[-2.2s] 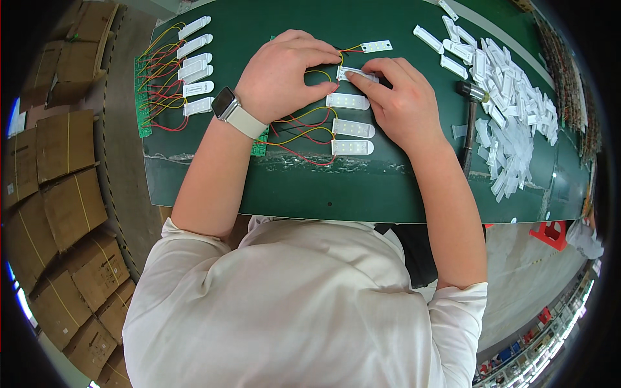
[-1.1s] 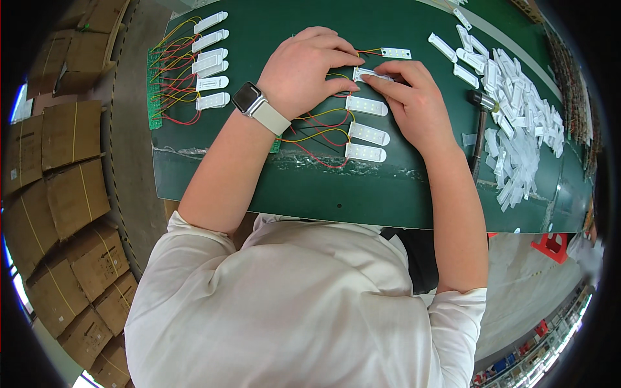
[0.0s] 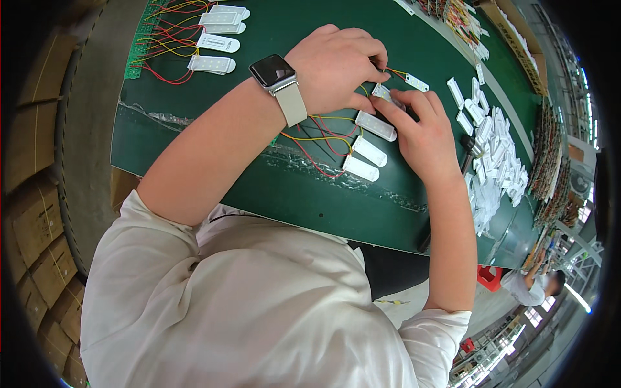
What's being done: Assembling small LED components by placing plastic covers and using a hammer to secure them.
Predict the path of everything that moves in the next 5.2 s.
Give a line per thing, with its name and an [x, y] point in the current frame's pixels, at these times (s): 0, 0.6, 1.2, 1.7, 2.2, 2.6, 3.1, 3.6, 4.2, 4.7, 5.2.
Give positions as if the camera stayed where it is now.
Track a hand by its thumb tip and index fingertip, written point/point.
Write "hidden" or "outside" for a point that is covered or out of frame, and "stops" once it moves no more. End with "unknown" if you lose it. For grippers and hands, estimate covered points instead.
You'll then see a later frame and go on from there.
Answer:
translucent plastic cover: hidden hidden hidden hidden hidden hidden hidden hidden hidden [466, 181] [449, 163]
left hand: [362, 100]/[382, 77] [363, 105]/[382, 79] [368, 101]/[384, 70] [367, 102]/[384, 73] [367, 104]/[383, 74] [366, 103]/[382, 73] [366, 99]/[381, 66] [370, 107]/[385, 71] [341, 96]/[370, 68] unknown

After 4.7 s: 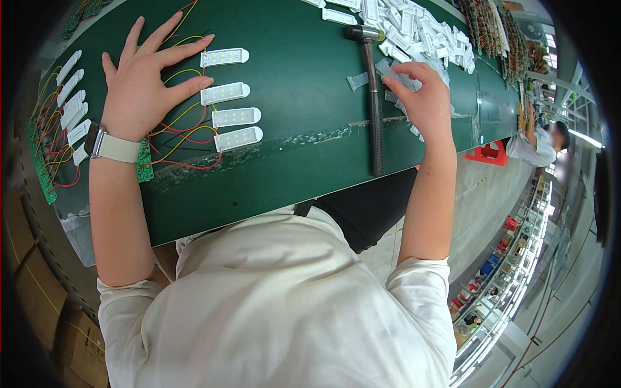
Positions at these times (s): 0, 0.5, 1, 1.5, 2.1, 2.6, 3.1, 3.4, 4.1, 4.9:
black-handled mallet: [374, 97] [374, 97] [374, 97] [374, 97] [374, 97] [374, 97] [374, 97] [374, 97] [374, 97] [385, 88]
translucent plastic cover: [390, 75] [345, 68] [328, 51] [218, 58] [220, 57] stops
right hand: [388, 79]/[394, 70] [357, 75]/[356, 60] [333, 61]/[340, 47] [238, 59]/[237, 47] [236, 61]/[236, 48] [236, 57]/[235, 45] [237, 60]/[236, 47] [235, 60]/[236, 46] [271, 69]/[276, 41] [368, 150]/[358, 134]

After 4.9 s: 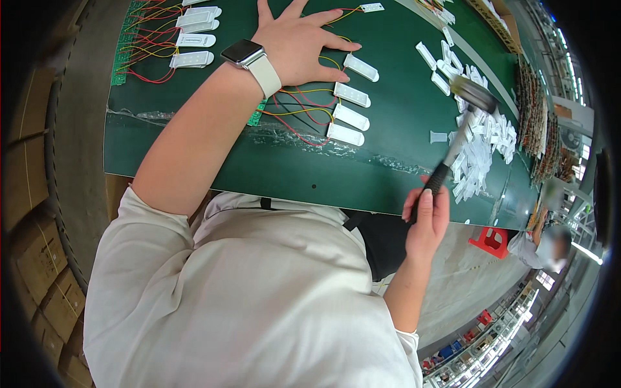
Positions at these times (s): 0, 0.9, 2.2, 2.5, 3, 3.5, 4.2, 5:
black-handled mallet: [453, 148] [423, 107] [423, 121] [418, 130] [413, 125] stops
small wired LED board: [372, 8] [372, 8] [372, 8] [372, 8] [351, 16] [373, 35] stops
left hand: [346, 81]/[353, 46] [346, 78]/[350, 41] [329, 70]/[342, 32] [323, 29]/[333, 2] [343, 15]/[334, 7] [310, 32]/[326, 7] [248, 152]/[231, 95] [227, 153]/[211, 106]
right hand: [426, 189]/[421, 174] [411, 163]/[420, 152] [422, 160]/[439, 148] [408, 194]/[424, 179] [433, 228]/[447, 220] [455, 197]/[466, 188] [438, 143]/[442, 139] [448, 145]/[454, 138]

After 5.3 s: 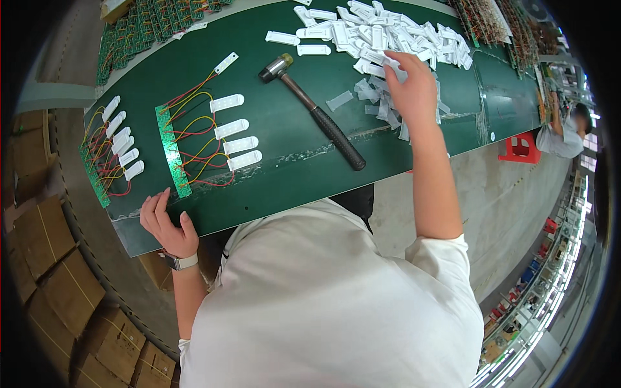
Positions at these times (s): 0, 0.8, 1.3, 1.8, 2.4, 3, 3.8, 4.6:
small wired LED board: [226, 63] [226, 63] [226, 63] [226, 63] [205, 67] [204, 53] [232, 70] [228, 71]
white plastic LED housing: [396, 69] [329, 71] [331, 63] [332, 63] [295, 90] [267, 41] [237, 68] [234, 69]
left hand: [184, 210]/[164, 190] [179, 186]/[161, 168] [174, 185]/[159, 166] [203, 87]/[198, 69] [194, 79]/[189, 78] [190, 67]/[194, 65] [216, 78]/[213, 77] [217, 72]/[214, 71]
right hand: [384, 67]/[385, 55] [318, 75]/[313, 62] [321, 66]/[320, 59] [323, 65]/[321, 57] [284, 94]/[288, 87] [260, 53]/[270, 39] [242, 77]/[231, 52] [247, 73]/[235, 70]

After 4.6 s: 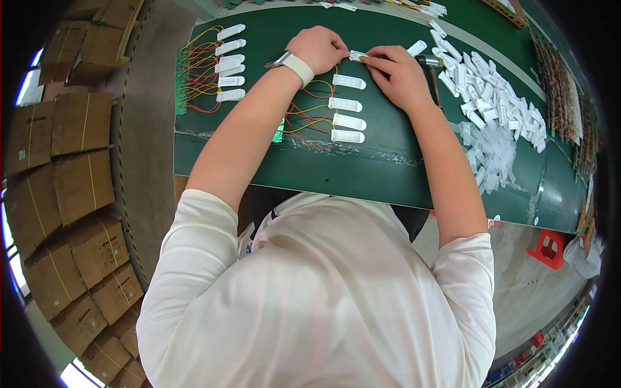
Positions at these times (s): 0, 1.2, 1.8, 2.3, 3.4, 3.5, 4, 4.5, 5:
left hand: [345, 53]/[341, 51] [338, 58]/[334, 55] [343, 58]/[347, 42] [345, 64]/[350, 44] [347, 57]/[347, 43] [347, 58]/[347, 43] [352, 66]/[351, 38] [353, 67]/[350, 39] [339, 67]/[344, 37]

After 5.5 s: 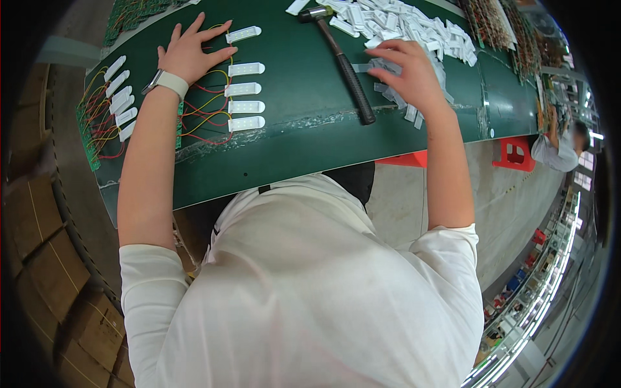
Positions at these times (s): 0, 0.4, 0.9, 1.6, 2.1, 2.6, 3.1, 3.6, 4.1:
black-handled mallet: [343, 63] [343, 63] [343, 63] [343, 63] [343, 63] [343, 63] [343, 63] [343, 63] [361, 54]
translucent plastic cover: [362, 68] [364, 55] [367, 58] [248, 32] [250, 32] [251, 32] [250, 32] [244, 34] [244, 34]
right hand: [375, 70]/[374, 51] [367, 61]/[371, 53] [366, 64]/[365, 50] [252, 38]/[250, 25] [252, 39]/[251, 27] [253, 40]/[251, 28] [252, 40]/[251, 25] [314, 61]/[332, 42] [360, 85]/[364, 81]

